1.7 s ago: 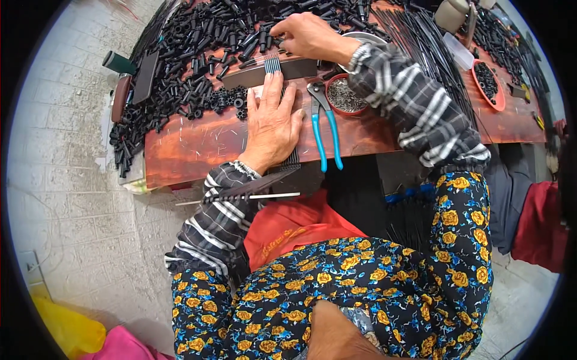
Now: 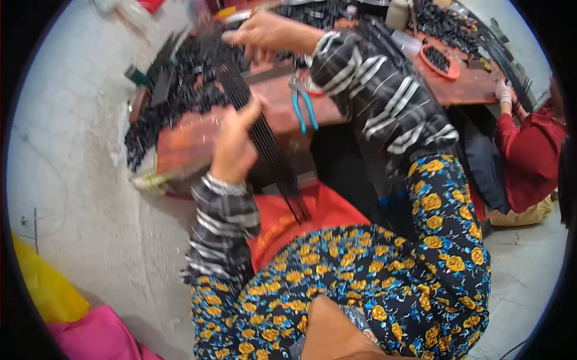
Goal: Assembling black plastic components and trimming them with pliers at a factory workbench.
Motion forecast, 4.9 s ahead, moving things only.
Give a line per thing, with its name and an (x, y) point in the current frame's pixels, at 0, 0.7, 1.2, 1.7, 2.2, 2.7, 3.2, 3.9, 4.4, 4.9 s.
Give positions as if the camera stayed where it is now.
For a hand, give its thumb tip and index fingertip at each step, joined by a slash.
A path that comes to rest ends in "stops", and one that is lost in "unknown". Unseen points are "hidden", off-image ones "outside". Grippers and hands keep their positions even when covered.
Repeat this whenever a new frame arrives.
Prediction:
bundle of black umbrella ribs: (255, 121) (245, 99) (259, 88) (283, 140) (265, 146) (259, 138) (289, 180) (292, 185) (291, 185) (287, 180)
left hand: (259, 101)/(268, 106) (200, 97)/(210, 93) (253, 118)/(273, 114) (294, 166)/(295, 155) (302, 198)/(305, 192) (227, 77)/(246, 74) (185, 144)/(211, 129) (262, 144)/(267, 143) (260, 143)/(263, 143) (251, 139)/(254, 138)
right hand: (230, 43)/(246, 53) (245, 98)/(237, 80) (274, 71)/(275, 62) (260, 119)/(259, 107) (264, 169)/(266, 163) (264, 171)/(258, 165) (268, 159)/(269, 170) (268, 156)/(267, 171) (267, 155)/(266, 168) (268, 153)/(265, 163)

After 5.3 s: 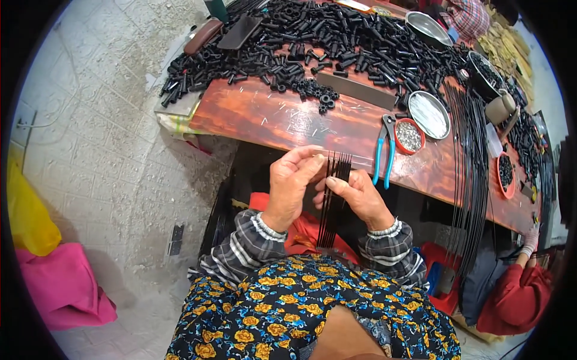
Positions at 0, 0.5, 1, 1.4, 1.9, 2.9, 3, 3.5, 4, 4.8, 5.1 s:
bundle of black umbrella ribs: (331, 214) (331, 208) (338, 204) (333, 217) (333, 221) (331, 226) stops
long black plastic top cap: hidden hidden (286, 37) (242, 72) (256, 91) (291, 144) stops
left hand: (316, 156)/(320, 153) (277, 31)/(269, 33) (284, 36)/(281, 34) (249, 77)/(248, 78) (275, 85)/(263, 86) (309, 134)/(318, 128) (312, 137)/(321, 130) (312, 139)/(317, 132) (314, 140)/(321, 129) (313, 140)/(319, 125) (315, 147)/(321, 127)

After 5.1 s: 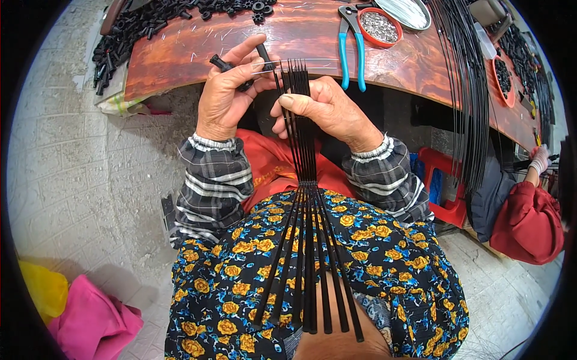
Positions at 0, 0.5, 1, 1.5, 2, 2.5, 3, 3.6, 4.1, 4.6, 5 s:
short black plastic runner: (265, 58) (272, 58) (271, 58) (275, 58) (270, 53) (268, 50) (267, 57) (262, 66) (262, 66) (269, 71) (266, 67)
long black plastic top cap: (228, 70) (235, 67) (234, 66) (236, 66) (234, 72) (235, 72) (231, 83) (231, 92) (227, 95) (232, 98) (227, 96)
left hand: (255, 63)/(260, 38) (261, 65)/(267, 44) (260, 65)/(266, 46) (263, 63)/(269, 42) (262, 60)/(269, 49) (268, 57)/(267, 49) (260, 65)/(259, 54) (256, 74)/(269, 63) (246, 74)/(255, 57) (255, 77)/(261, 51) (253, 74)/(253, 50)

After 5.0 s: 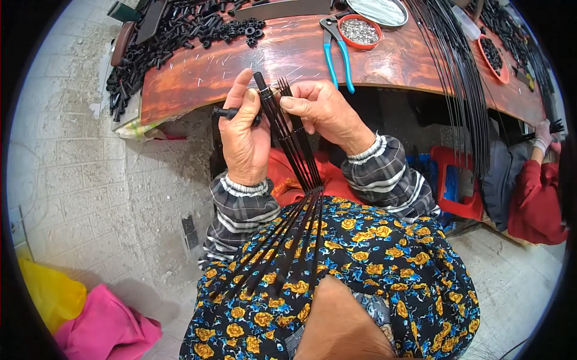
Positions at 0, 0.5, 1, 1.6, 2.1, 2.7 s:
short black plastic runner: (261, 85) (270, 84) (279, 78) (274, 82) (281, 83) hidden
long black plastic top cap: (232, 113) (238, 116) (226, 97) (256, 53) (266, 54) (267, 56)
left hand: (251, 92)/(249, 72) (264, 103)/(258, 75) (221, 89)/(230, 76) (253, 43)/(263, 35) (273, 57)/(280, 42) (268, 59)/(277, 45)
right hand: (283, 104)/(285, 109) (282, 108)/(271, 90) (289, 96)/(279, 90) (285, 98)/(276, 97) (291, 93)/(283, 92) (292, 92)/(284, 92)

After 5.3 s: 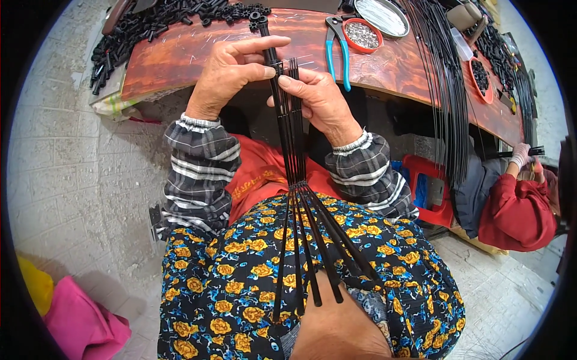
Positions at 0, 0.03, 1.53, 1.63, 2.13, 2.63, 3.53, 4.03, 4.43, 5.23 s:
bundle of black umbrella ribs: (294, 151) (294, 151) (295, 152) (297, 153) (297, 153) (298, 150) (272, 120) (268, 121) (267, 119) (263, 115)
long black plastic top cap: (268, 47) (268, 47) (263, 51) (264, 52) (274, 53) (279, 46) (237, 38) (233, 39) (232, 38) (229, 35)
left hand: (269, 71)/(283, 44) (268, 71)/(283, 43) (260, 85)/(273, 45) (261, 85)/(273, 44) (265, 80)/(266, 28) (241, 66)/(238, 32) (252, 56)/(247, 47) (239, 61)/(240, 51) (235, 62)/(237, 53) (233, 46)/(233, 41)
right hand: (285, 75)/(272, 77) (285, 75)/(272, 78) (277, 88)/(266, 86) (279, 88)/(266, 86) (285, 88)/(268, 86) (288, 83)/(273, 78) (251, 78)/(249, 65) (259, 77)/(266, 87) (260, 75)/(268, 90) (248, 71)/(251, 78)

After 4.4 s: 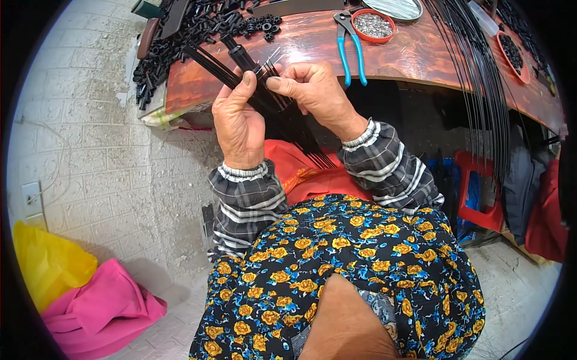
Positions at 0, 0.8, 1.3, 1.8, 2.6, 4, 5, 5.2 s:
left hand: (248, 75)/(249, 66) (242, 61)/(243, 57) (242, 63)/(246, 57) (244, 59)/(245, 55) (243, 65)/(244, 57) (238, 72)/(240, 64) stops
right hand: (271, 83)/(284, 95) (262, 80)/(268, 86) (265, 80)/(271, 85) (263, 77)/(271, 85) (260, 84)/(276, 93) (259, 79)/(268, 69) (265, 80)/(267, 76) (262, 80)/(266, 77)

